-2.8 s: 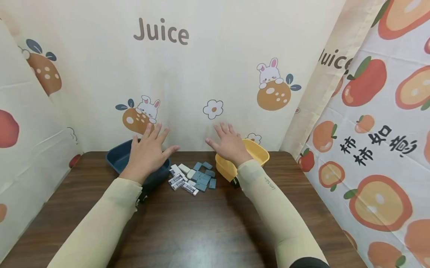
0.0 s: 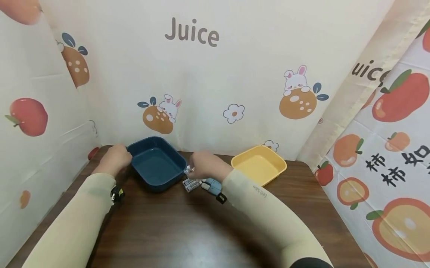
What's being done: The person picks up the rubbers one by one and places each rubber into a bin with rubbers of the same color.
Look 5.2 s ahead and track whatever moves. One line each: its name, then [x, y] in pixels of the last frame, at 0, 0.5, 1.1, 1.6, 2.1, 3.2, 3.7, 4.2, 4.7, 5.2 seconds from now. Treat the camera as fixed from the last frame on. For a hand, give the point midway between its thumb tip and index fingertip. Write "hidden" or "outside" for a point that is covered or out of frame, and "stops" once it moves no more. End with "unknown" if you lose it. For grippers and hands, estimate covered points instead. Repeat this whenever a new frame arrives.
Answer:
dark blue plastic bin: hidden [155, 164] [153, 164] [155, 165] hidden [166, 166] stops
white rubber with printed sleeve: [188, 170] [155, 156] [145, 162] [159, 163] stops
plain white rubber: hidden hidden hidden hidden hidden hidden [182, 146] [177, 151] [172, 156] [167, 161]
right hand: [190, 176] [153, 159] [142, 161] [152, 157] [194, 165] [198, 171] [181, 149] [162, 158] [161, 160] [167, 155]

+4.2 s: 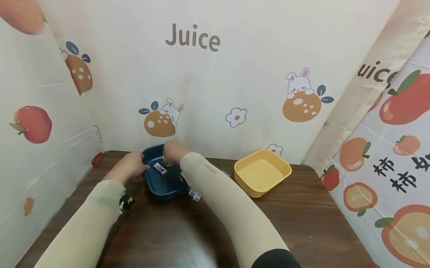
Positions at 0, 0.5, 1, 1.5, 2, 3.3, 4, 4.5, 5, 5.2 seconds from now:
plain white rubber: [180, 155] [175, 160] [170, 166] stops
white rubber with printed sleeve: [197, 197] [197, 197] [197, 197] [197, 197] [197, 197] [200, 192] [170, 166] [159, 181] stops
right hand: [164, 163] [164, 164] [169, 159] [198, 161] [203, 192] [200, 192] [169, 171] [157, 183] [159, 178] [173, 167]

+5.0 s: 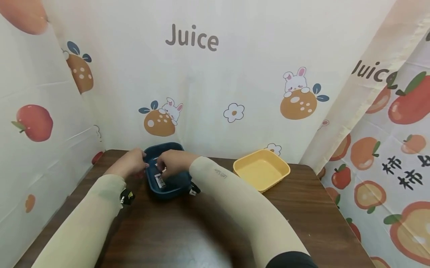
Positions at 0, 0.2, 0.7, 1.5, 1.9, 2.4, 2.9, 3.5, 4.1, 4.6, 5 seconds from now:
white rubber with printed sleeve: [196, 187] [196, 187] [196, 187] [195, 186] [196, 185] [194, 159] [168, 170] [170, 175] [172, 179] stops
left hand: [144, 162] [144, 162] [150, 164] [167, 198] stops
right hand: [160, 176] [174, 165] [202, 176] [194, 191] [197, 192] [192, 163] [167, 174] [167, 179] [188, 156] [197, 171] [197, 177]

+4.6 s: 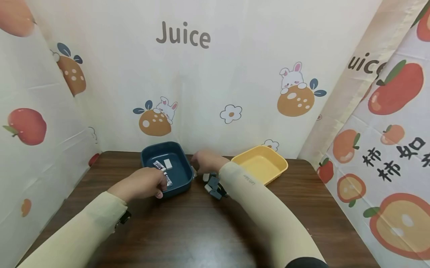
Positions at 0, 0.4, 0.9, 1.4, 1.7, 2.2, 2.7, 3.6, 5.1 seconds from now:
long white rubber: [194, 172] [194, 169] [184, 164] [173, 157] [168, 165] [170, 173] stops
small off-white rubber: [206, 177] [206, 177] [206, 177] [206, 177] [206, 177] [206, 177] [206, 177] [205, 176] [169, 154]
right hand: [194, 171] [193, 176] [193, 167] [172, 159] [168, 169] [170, 175] [175, 163] [206, 178] [169, 156]

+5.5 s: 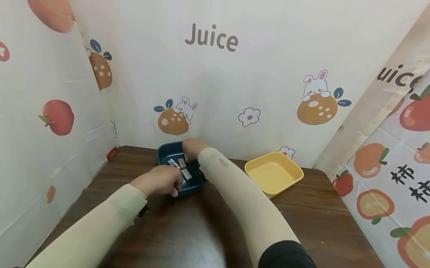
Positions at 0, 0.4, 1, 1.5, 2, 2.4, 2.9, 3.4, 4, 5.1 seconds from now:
small off-white rubber: [221, 190] [221, 190] [221, 190] [221, 190] [220, 186] [218, 185] [204, 161] [198, 165] [191, 169] [191, 169]
right hand: [187, 158] [188, 157] [211, 164] [222, 191] [219, 191] [218, 188] [204, 165] [191, 166] [195, 160] [204, 180]

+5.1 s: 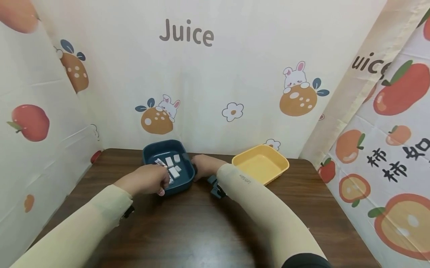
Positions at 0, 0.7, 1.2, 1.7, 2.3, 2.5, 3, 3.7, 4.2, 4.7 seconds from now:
slim white rubber with printed sleeve: hidden [192, 155] [180, 167] [182, 171] [183, 176] stops
left hand: [163, 195] [163, 195] [163, 195] [163, 195] [163, 195] [163, 195] [164, 194] [200, 190] [223, 194] [222, 195]
right hand: [191, 178] [190, 160] [178, 170] [179, 174] [209, 155] [242, 152] [285, 163] [283, 163] [281, 161] [281, 160]

